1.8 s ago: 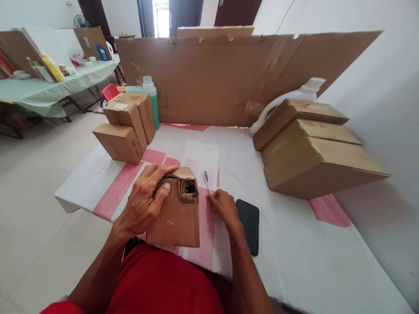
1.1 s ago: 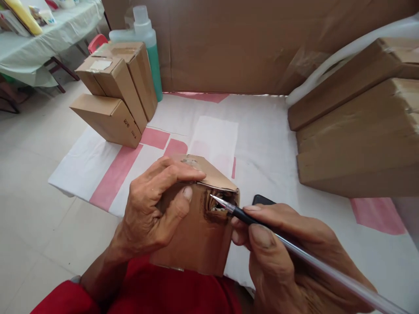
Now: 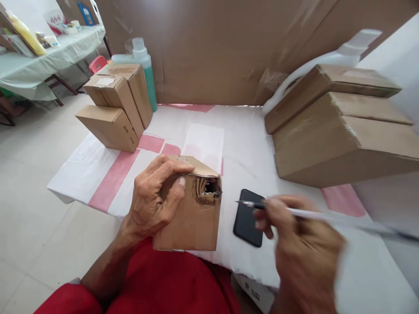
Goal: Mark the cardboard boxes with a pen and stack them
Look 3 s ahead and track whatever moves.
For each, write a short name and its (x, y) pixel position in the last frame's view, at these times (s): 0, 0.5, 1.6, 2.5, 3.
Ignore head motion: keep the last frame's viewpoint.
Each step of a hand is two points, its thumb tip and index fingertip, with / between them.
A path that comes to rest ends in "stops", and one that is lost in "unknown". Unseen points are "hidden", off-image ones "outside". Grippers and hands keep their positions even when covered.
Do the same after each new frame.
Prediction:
cardboard box with white label and torn corner: (190, 209) (180, 218) (176, 225) (163, 184) (161, 187)
pen with black grip: (327, 219) (209, 197) (215, 214) hidden hidden
black smartphone: (249, 218) (249, 218) (259, 251) (187, 264) (195, 256)
left hand: (181, 178)/(194, 172) (167, 181)/(179, 176) (165, 187)/(177, 181) (161, 189)/(173, 183) (161, 189)/(172, 182)
right hand: (261, 196)/(259, 206) (211, 199)/(217, 210) (291, 250)/(232, 224) (213, 245)/(155, 254) (220, 261)/(183, 230)

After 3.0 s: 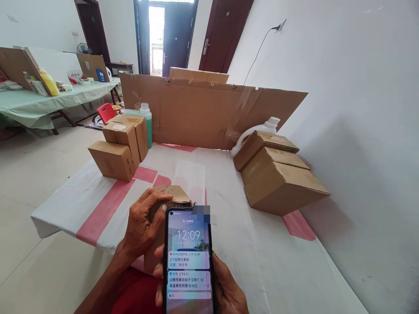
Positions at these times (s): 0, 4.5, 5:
cardboard box with white label and torn corner: (164, 202) (94, 173) (94, 173)
small cardboard box with torn corner: (284, 189) (249, 178) (154, 181)
black smartphone: (189, 262) (243, 244) (243, 244)
left hand: (163, 205)/(172, 199) (236, 173)/(234, 169) (132, 181)/(142, 178)
right hand: (207, 255)/(179, 240) (267, 202)/(263, 194) (160, 228)/(166, 206)

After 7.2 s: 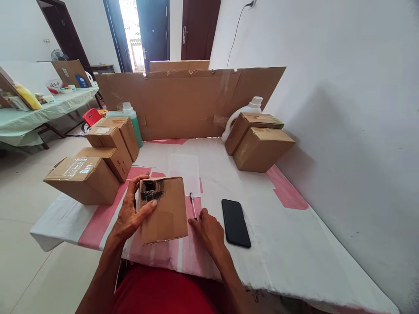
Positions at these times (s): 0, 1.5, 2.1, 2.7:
small cardboard box with torn corner: (164, 209) (169, 215) (170, 216) (171, 219)
pen with black grip: (194, 209) (237, 208) (203, 200) (204, 213)
left hand: (155, 200)/(148, 178) (164, 212)/(155, 186) stops
right hand: (192, 218)/(200, 221) (210, 189)/(205, 186) (199, 214)/(206, 220) (227, 218)/(234, 222)

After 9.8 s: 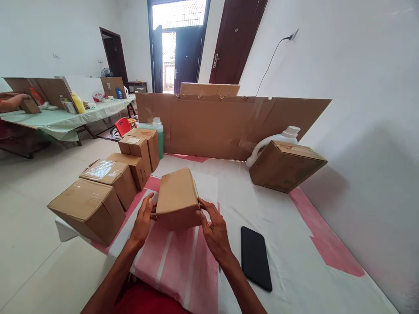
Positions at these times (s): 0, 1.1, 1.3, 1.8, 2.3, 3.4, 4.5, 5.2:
long cardboard box with damaged corner: (178, 199) (173, 199) (174, 235) (182, 283) (180, 287) stops
pen with black grip: hidden (227, 230) (227, 230) (227, 230) (227, 230) (243, 254) (223, 244) (223, 247)
black smartphone: (256, 257) (256, 257) (256, 257) (256, 257) (256, 257) (256, 257) (256, 257) (252, 248)
left hand: (150, 199)/(155, 194) (156, 184)/(158, 179) (162, 192)/(159, 183) (184, 231)/(183, 226) (194, 236)/(187, 229) (201, 258)/(187, 226) (197, 249)/(185, 224) (195, 246)/(183, 223)
right hand: (198, 210)/(196, 198) (174, 217)/(191, 188) (186, 228)/(184, 210) (213, 238)/(204, 222) (200, 240)/(204, 222) (216, 241)/(214, 239) (217, 250)/(223, 258) (243, 250)/(248, 252)

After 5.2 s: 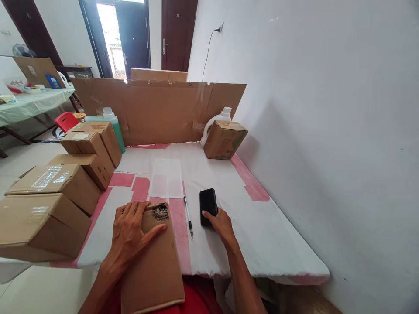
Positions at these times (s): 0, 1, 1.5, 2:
long cardboard box with damaged corner: (153, 260) (136, 271) (144, 263) (153, 258)
black smartphone: (208, 207) (163, 245) (173, 236) (211, 220)
left hand: (164, 221)/(152, 206) (145, 219)/(148, 206) (155, 220)/(149, 206) (161, 220)/(148, 204)
right hand: (204, 211)/(208, 212) (180, 229)/(151, 238) (188, 222)/(165, 222) (221, 215)/(204, 209)

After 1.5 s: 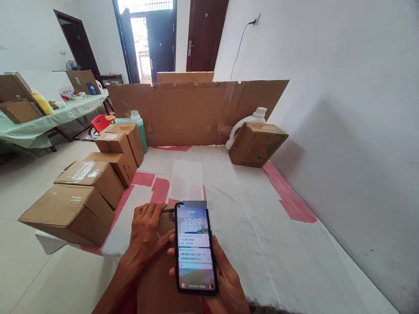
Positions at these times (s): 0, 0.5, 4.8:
long cardboard box with damaged corner: (160, 266) (170, 263) hidden
cardboard box with green print: (257, 145) (257, 145) (186, 188)
black smartphone: (195, 248) (239, 236) (250, 232)
right hand: (210, 233)/(185, 229) (250, 231)/(229, 221) (195, 225)/(208, 208)

